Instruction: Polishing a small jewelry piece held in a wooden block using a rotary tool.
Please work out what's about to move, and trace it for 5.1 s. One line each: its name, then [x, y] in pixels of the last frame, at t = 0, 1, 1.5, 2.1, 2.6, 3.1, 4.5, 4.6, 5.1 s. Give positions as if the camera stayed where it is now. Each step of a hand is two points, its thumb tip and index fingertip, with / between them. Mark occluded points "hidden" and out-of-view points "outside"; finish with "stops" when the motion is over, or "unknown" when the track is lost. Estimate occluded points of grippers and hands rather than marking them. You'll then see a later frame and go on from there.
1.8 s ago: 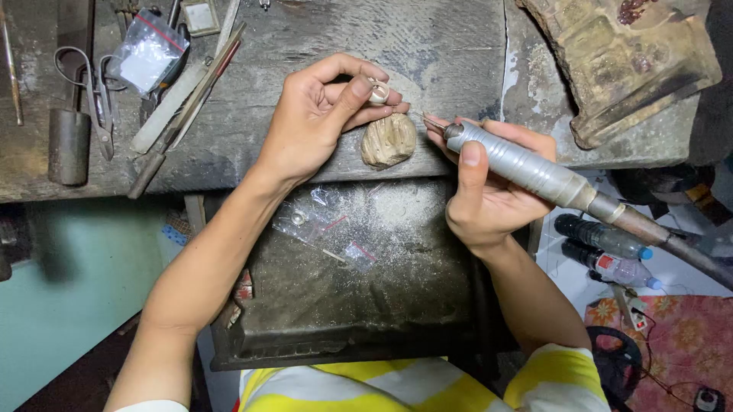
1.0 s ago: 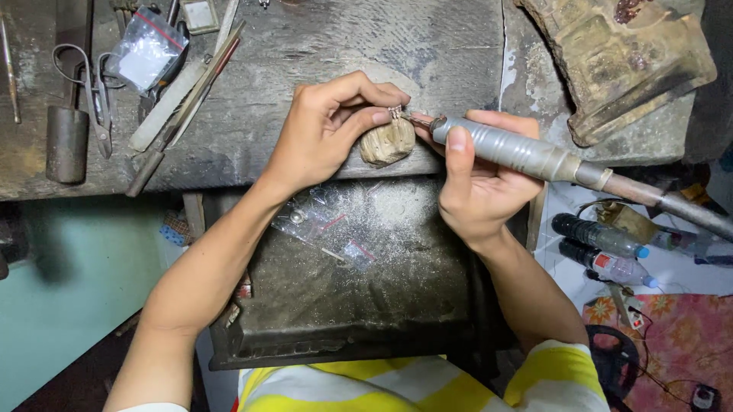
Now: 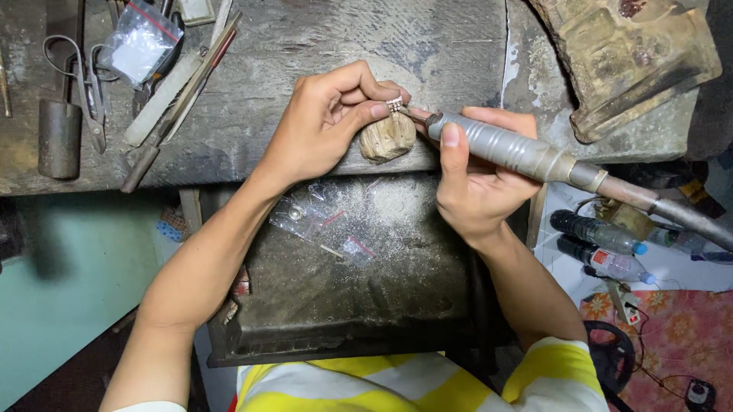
small silver ring: [395, 104] [397, 108] [394, 105] [396, 101] [393, 103] [393, 103] [383, 91] stops
grey rotary tool handpiece: [513, 151] [511, 140] [521, 153] [549, 141] [536, 136] [511, 149] [517, 157] stops
left hand: [390, 109]/[381, 108] [392, 111]/[372, 113] [388, 107]/[382, 106] [390, 102]/[392, 96] [384, 107]/[394, 98] [385, 107]/[377, 106] [374, 72]/[398, 72] [374, 73]/[397, 73] [374, 78]/[397, 80]
right hand: [454, 128]/[479, 116] [433, 121]/[461, 108] [446, 128]/[479, 114] [501, 128]/[545, 112] [511, 126]/[524, 107] [462, 130]/[483, 116] [470, 134]/[488, 126] stops

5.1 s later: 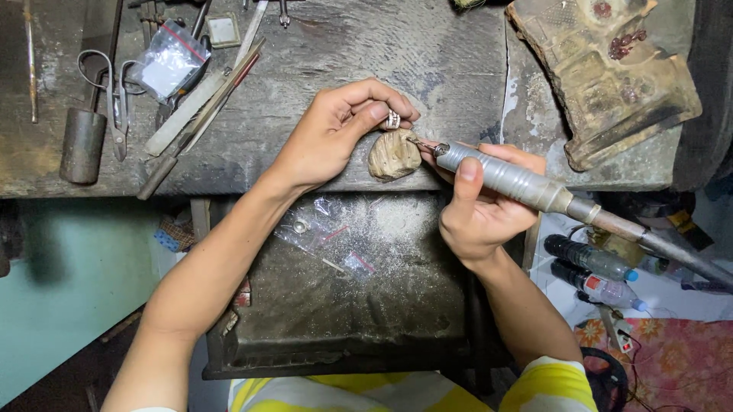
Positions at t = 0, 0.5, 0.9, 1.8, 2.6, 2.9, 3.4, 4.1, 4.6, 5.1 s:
small silver ring: [393, 119] [394, 119] [402, 131] stops
grey rotary tool handpiece: [515, 182] [514, 180] [513, 177] [510, 176] [507, 177] [509, 176] [505, 177] [505, 174] [504, 168] [501, 174]
left hand: [386, 104]/[407, 108] [388, 108]/[407, 103] [395, 133]/[396, 128] [398, 135]/[396, 131] [403, 135]/[400, 134] [399, 135]/[397, 134] [401, 135]/[399, 136] [397, 134]/[383, 139] stops
right hand: [474, 159]/[489, 153] [467, 157]/[484, 150] [470, 152]/[492, 150] [462, 152]/[489, 150] [454, 150]/[487, 147] [457, 149]/[487, 147] [447, 148]/[477, 146] [444, 149]/[470, 141] [441, 145]/[467, 139] [438, 150]/[468, 139]

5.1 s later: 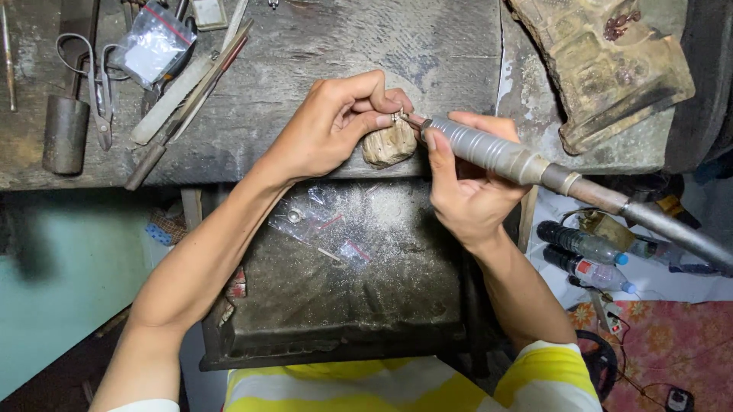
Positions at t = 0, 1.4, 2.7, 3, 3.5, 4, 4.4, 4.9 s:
grey rotary tool handpiece: [498, 156] [526, 152] [526, 148] [526, 148] [522, 148] stops
left hand: [393, 116]/[380, 120] [391, 113]/[383, 114] [390, 92]/[409, 99] stops
right hand: [435, 132]/[464, 121] [485, 136]/[502, 117] [502, 140]/[531, 122] [501, 141]/[531, 122] [496, 142]/[525, 130] stops

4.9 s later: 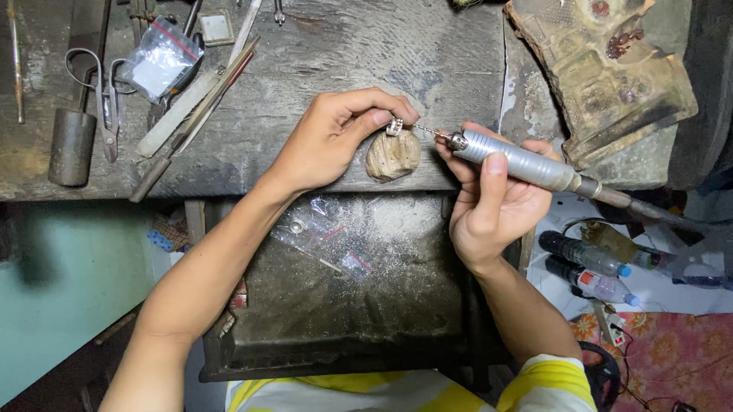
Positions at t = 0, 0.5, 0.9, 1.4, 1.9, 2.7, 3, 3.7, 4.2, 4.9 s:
left hand: [391, 112]/[410, 121] [390, 112]/[410, 120] [390, 112]/[409, 121] [390, 112]/[409, 121] [390, 112]/[409, 121] [389, 113]/[408, 122] [388, 113]/[408, 121] [388, 113]/[407, 121] [388, 113]/[408, 121] [389, 126]/[396, 116]

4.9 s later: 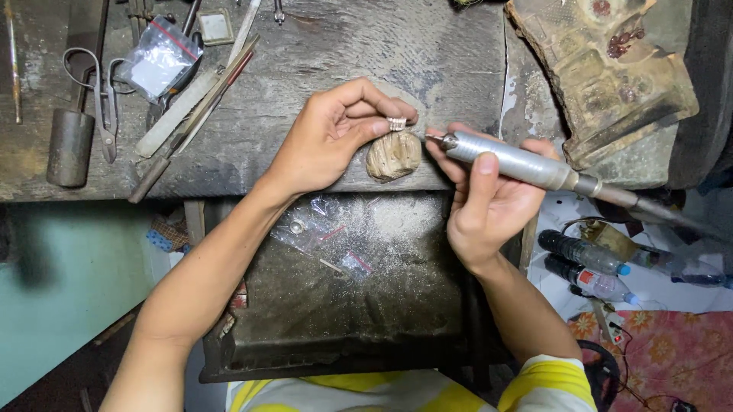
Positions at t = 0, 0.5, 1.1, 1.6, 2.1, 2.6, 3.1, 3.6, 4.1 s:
grey rotary tool handpiece: [518, 164] [515, 177] [513, 167] [506, 177] [500, 178] [510, 178] [504, 173] [499, 170] [502, 176]
left hand: [389, 126]/[396, 116] [395, 134]/[401, 128] [396, 132]/[386, 133] [397, 130]/[384, 135] [400, 132]/[386, 135] stops
right hand: [484, 157]/[520, 147] [478, 165]/[504, 148] [457, 151]/[479, 135] [443, 155]/[470, 142] [438, 157]/[466, 142] [455, 158]/[472, 142] [438, 152]/[463, 137] [431, 151]/[456, 136] [435, 156]/[456, 138]

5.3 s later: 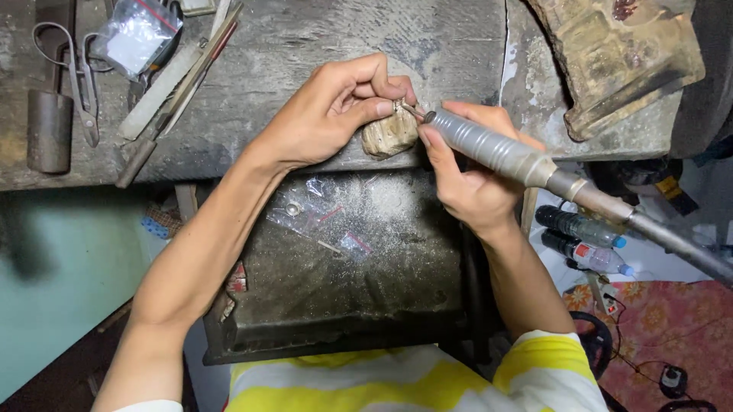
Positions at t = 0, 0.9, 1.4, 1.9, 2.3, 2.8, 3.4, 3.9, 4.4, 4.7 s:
small silver ring: [400, 103] [405, 99] [402, 100] [393, 89] [391, 87] [391, 93] [400, 104] [404, 108] stops
grey rotary tool handpiece: [502, 154] [543, 156] [549, 136] [537, 141] [537, 140] [526, 133] [520, 147] [513, 155] [501, 155] [502, 152]
left hand: [396, 103]/[381, 107] [397, 105]/[401, 99] [394, 104]/[394, 102] [388, 75]/[392, 80] [386, 66]/[388, 80] [392, 76]/[393, 60] [401, 118]/[404, 96] [396, 114]/[385, 116] stops
right hand: [425, 128]/[445, 113] [492, 139]/[523, 112] [540, 131]/[563, 112] [522, 131]/[548, 123] [520, 130]/[545, 122] [503, 123]/[526, 107] [482, 135]/[517, 122] [466, 137]/[508, 128] [442, 132]/[473, 117] [438, 129]/[467, 117]

